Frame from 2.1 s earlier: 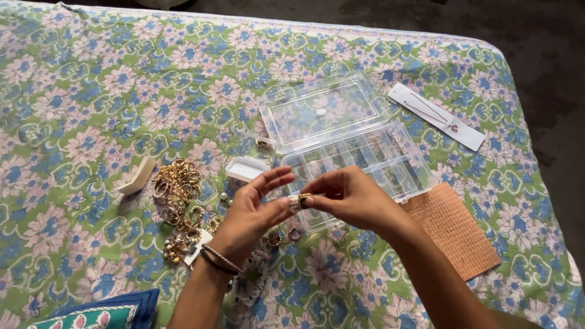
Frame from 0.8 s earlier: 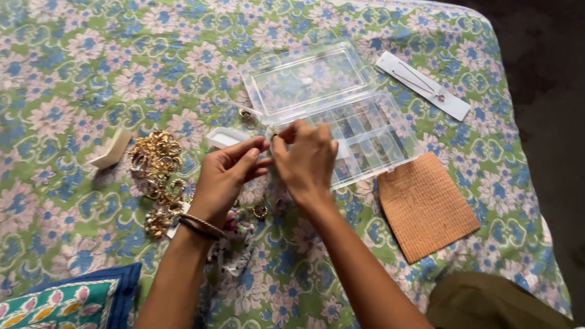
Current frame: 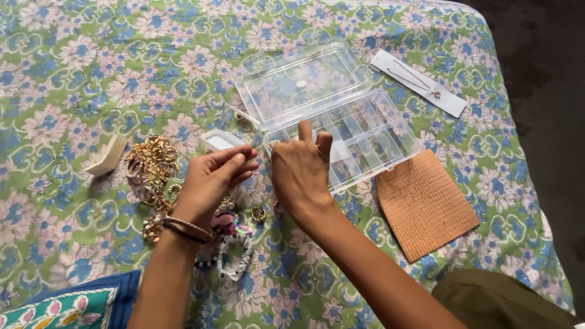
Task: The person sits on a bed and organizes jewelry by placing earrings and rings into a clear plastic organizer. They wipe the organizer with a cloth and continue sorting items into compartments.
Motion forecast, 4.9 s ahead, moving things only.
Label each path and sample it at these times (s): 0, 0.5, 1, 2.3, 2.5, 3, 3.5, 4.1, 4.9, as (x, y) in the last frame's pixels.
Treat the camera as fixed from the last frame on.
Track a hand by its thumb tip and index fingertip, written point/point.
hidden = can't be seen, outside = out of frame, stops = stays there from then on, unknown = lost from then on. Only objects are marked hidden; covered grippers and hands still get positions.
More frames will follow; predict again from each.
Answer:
left hand: (241, 155)/(250, 148) (259, 214)/(259, 194) (253, 199)/(254, 180) (196, 177)/(204, 167) (215, 182)/(219, 173) (222, 180)/(223, 173) (226, 182)/(228, 181) (221, 194)/(232, 184) (235, 198)/(238, 193)
right hand: (284, 158)/(283, 170) (272, 173)/(271, 171) (257, 220)/(257, 198) (268, 193)/(263, 184) (269, 188)/(264, 178) (269, 193)/(267, 183) (259, 194)/(245, 190) (239, 214)/(244, 208) (259, 200)/(248, 185)

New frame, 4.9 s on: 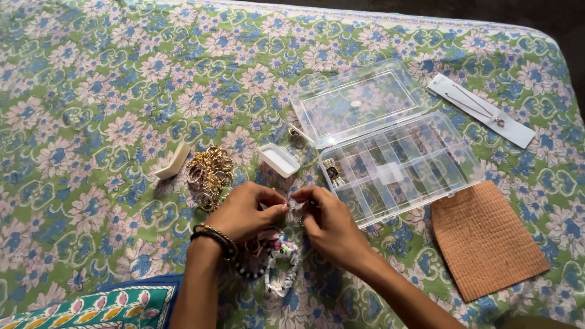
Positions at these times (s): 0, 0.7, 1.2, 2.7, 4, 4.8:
small white box with clear lid: (279, 160) (280, 158) (280, 187) (274, 164) (260, 161) (282, 170)
small dark earring: hidden (302, 204) (311, 194) (286, 166) (263, 160) (284, 169)
left hand: (283, 209)/(285, 205) (277, 178)/(277, 164) (300, 205)/(277, 183) (272, 179)/(260, 154) (261, 175)/(244, 151) (279, 186)/(267, 160)
right hand: (306, 213)/(296, 198) (302, 213)/(292, 200) (309, 202)/(297, 186) (279, 168)/(277, 159) (288, 138)/(284, 115) (322, 216)/(320, 208)

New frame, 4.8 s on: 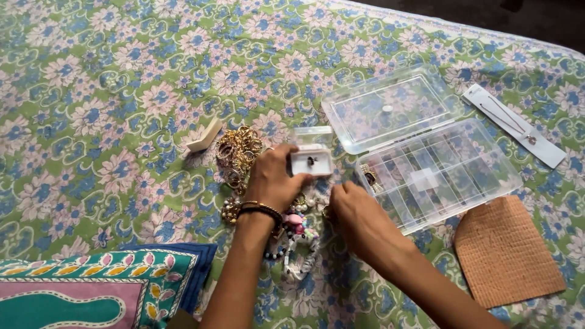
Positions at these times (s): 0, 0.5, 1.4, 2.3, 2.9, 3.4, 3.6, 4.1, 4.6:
small white box with clear lid: (311, 162) (327, 174) (324, 180) (328, 170) stops
small dark earring: (311, 162) (328, 172) (325, 176) (320, 177) (323, 180) (325, 183) (325, 185) (323, 180) (321, 175)
left hand: (304, 177)/(295, 151) (320, 193)/(310, 177) (320, 196)/(320, 178) (325, 182)/(319, 172) (311, 178)/(322, 169) (315, 182)/(319, 176) (312, 179)/(314, 176) (312, 176)/(316, 172) (308, 175)/(316, 167)
right hand: (343, 212)/(343, 204) (353, 241)/(336, 216) (334, 193)/(327, 181) (334, 184)/(329, 175) (339, 184)/(328, 172) (336, 183)/(329, 175) (335, 189)/(328, 183) (323, 192)/(329, 189) (331, 184)/(327, 173)

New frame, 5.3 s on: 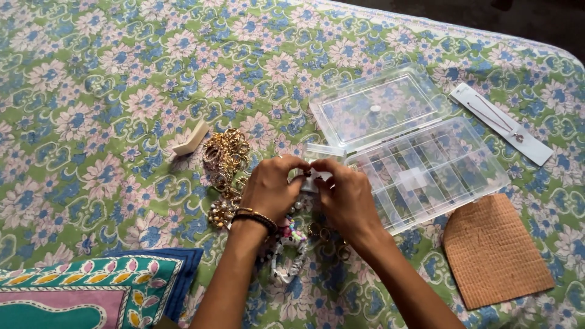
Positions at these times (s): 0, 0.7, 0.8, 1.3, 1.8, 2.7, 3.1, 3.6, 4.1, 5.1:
clear plastic compartment organizer: (406, 145) (406, 145) (406, 145) (406, 145) (406, 145) (406, 145) (406, 145) (406, 145) (410, 145) (391, 154)
orange ribbed cloth: (496, 251) (496, 251) (496, 251) (496, 251) (496, 251) (496, 251) (496, 251) (496, 251) (496, 251) (421, 213)
small white box with clear lid: (317, 174) (316, 174) (314, 175) (308, 174) (294, 176) (288, 167) (290, 164) (278, 162) stops
metal watch with dark face: (352, 175) (352, 175) (352, 175) (352, 175) (349, 177) (315, 173) (328, 183) (318, 185) stops
small dark earring: (308, 173) (307, 175) (307, 175) (307, 176) (292, 173) hidden hidden (281, 165) stops
left hand: (301, 176)/(308, 166) (316, 169)/(313, 155) (315, 167)/(307, 128) (287, 162)/(291, 148) (300, 181)/(297, 151) (298, 179)/(291, 152) (290, 180)/(295, 142) (349, 214)/(356, 197) (377, 207)/(379, 195) (320, 161)/(331, 162)
right hand: (320, 180)/(313, 163) (380, 192)/(374, 182) (387, 184)/(382, 176) (367, 182)/(361, 175) (360, 167)/(358, 176) (310, 177)/(309, 161) (319, 190)/(318, 173) (409, 234)/(439, 202) (423, 243)/(492, 211) (388, 253)/(374, 194)

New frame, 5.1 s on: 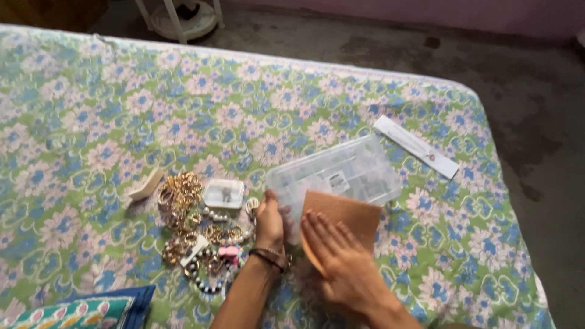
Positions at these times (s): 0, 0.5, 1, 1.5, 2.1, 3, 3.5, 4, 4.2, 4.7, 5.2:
clear plastic compartment organizer: (334, 181) (333, 177) (333, 179) (331, 182) (331, 181) (330, 183) (340, 193) (334, 198) (326, 190) (334, 194) (335, 194)
orange ribbed cloth: (342, 228) (342, 218) (352, 229) (339, 236) (373, 218) (340, 243) (399, 206) (344, 181) (339, 178) (323, 196) (327, 198)
left hand: (268, 191)/(280, 192) (295, 185)/(281, 193) (299, 186)/(281, 196) (296, 186)/(280, 196) (302, 190)/(283, 198) (296, 192)/(280, 202) (278, 180)/(278, 188) (277, 172)/(285, 205) (265, 176)/(268, 189) (265, 179)/(271, 182) (269, 179)/(276, 197)
right hand: (324, 270)/(308, 216) (325, 245)/(312, 206) (342, 252)/(325, 211) (321, 262)/(308, 223) (364, 228)/(349, 199) (320, 266)/(314, 227) (410, 197)/(411, 171) (291, 194)/(331, 146) (295, 187)/(319, 150) (295, 224)/(299, 178) (300, 227)/(307, 184)

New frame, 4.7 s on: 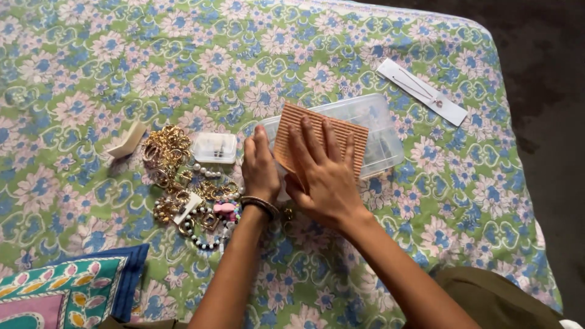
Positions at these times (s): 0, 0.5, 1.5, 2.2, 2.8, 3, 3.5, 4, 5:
clear plastic compartment organizer: (330, 146) (331, 145) (326, 147) (331, 149) (329, 148) (330, 148) (331, 150) (327, 149) (349, 137)
orange ribbed cloth: (320, 144) (323, 147) (362, 125) (350, 159) (336, 126) (314, 136) (328, 175) (397, 156) (373, 161)
left hand: (256, 129)/(263, 134) (260, 129)/(268, 150) (262, 131)/(262, 130) (261, 130)/(268, 134) (256, 130)/(264, 136) (255, 130)/(263, 137) (256, 132)/(268, 139) (256, 131)/(266, 137) (280, 134)/(270, 109)
right hand: (290, 175)/(294, 127) (295, 179)/(302, 133) (344, 132)/(355, 103) (339, 177)/(320, 153) (314, 124)/(323, 97) (293, 141)/(302, 108) (319, 210)/(297, 175) (394, 184)/(378, 152) (386, 173)/(376, 151)

